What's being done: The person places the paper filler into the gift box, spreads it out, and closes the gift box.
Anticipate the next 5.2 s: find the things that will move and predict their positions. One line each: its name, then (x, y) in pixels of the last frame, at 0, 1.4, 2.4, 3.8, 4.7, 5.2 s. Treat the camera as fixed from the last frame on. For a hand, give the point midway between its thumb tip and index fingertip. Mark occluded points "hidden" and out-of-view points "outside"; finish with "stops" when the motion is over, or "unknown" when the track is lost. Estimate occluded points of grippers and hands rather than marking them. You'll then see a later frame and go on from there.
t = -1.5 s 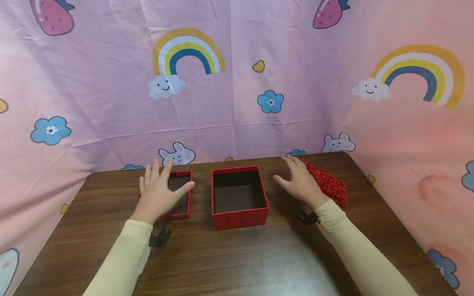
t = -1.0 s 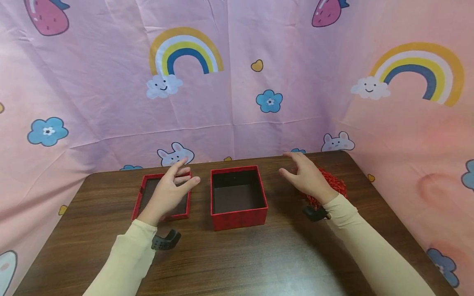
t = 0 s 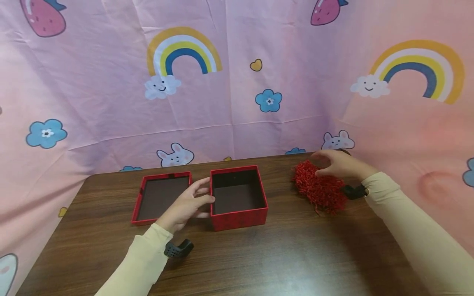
clump of red shredded paper: (319, 183) (317, 182) (321, 166) (318, 130) (283, 136) (250, 144)
right hand: (305, 165) (311, 173) (318, 151) (315, 118) (278, 125) (245, 134)

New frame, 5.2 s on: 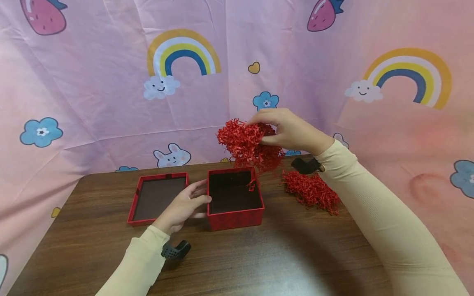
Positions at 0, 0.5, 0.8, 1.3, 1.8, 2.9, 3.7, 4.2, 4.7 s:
clump of red shredded paper: (249, 144) (229, 163) (228, 175) (231, 183) (233, 197) stops
right hand: (244, 134) (220, 152) (219, 163) (221, 170) (224, 178) (252, 169) (308, 183) stops

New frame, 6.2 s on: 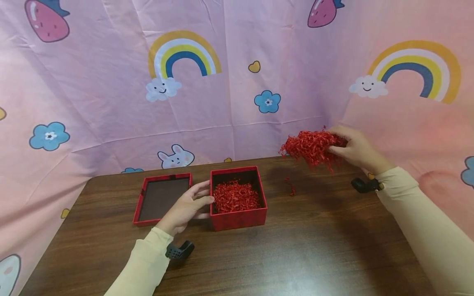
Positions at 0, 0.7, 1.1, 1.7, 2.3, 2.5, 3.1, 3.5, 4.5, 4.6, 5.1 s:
clump of red shredded paper: (313, 147) (291, 148) (266, 158) (235, 189) (226, 196) (227, 195) (228, 195) (224, 197) (236, 196) stops
right hand: (316, 143) (295, 142) (268, 150) (235, 180) (225, 197) (225, 195) (222, 191) (226, 203) (274, 170) (280, 173) (282, 186)

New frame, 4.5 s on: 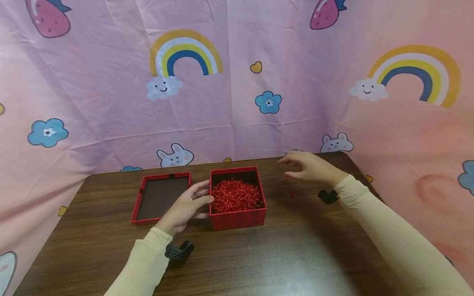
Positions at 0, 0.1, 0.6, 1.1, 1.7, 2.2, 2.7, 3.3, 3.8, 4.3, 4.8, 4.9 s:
small red paper scraps: (290, 187) (290, 187) (290, 187) (291, 187) (294, 176) (272, 165) (242, 181) hidden hidden hidden hidden hidden
right hand: (274, 171) (279, 173) (282, 187) (283, 191) (285, 178) (262, 166) (235, 181) (242, 175) (255, 177) (254, 188) stops

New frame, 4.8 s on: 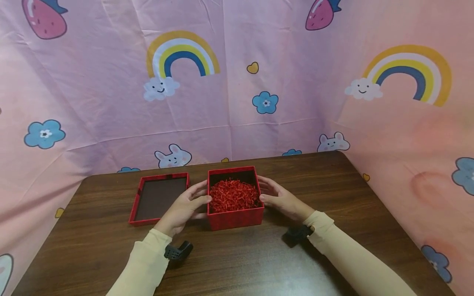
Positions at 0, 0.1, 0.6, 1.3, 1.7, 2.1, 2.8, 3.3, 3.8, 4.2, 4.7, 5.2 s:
red gift box lid with ribbon bow: (159, 198) (159, 198) (159, 198) (159, 198) (160, 198) (162, 197) (160, 175) (179, 161) (209, 158) (225, 159) (229, 159) (229, 145)
left hand: (202, 189) (202, 189) (195, 183) (122, 181) (131, 197) (131, 198) (128, 177) (145, 160) (174, 154) (190, 154) (194, 155) (197, 145)
right hand: (249, 186) (249, 186) (250, 187) (250, 187) (250, 187) (250, 187) (250, 187) (251, 188) (250, 158) (243, 154) (245, 153) (251, 143)

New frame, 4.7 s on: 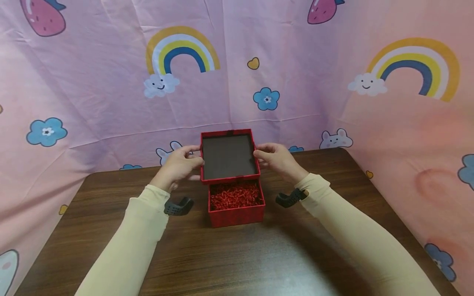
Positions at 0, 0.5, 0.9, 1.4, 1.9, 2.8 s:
red gift box lid with ribbon bow: (230, 156) (229, 142) (235, 144) (235, 152) (233, 161) (235, 181)
left hand: (195, 153) (197, 143) (198, 152) (200, 163) (199, 173) (201, 193)
right hand: (246, 151) (251, 141) (254, 153) (257, 159) (253, 169) (253, 190)

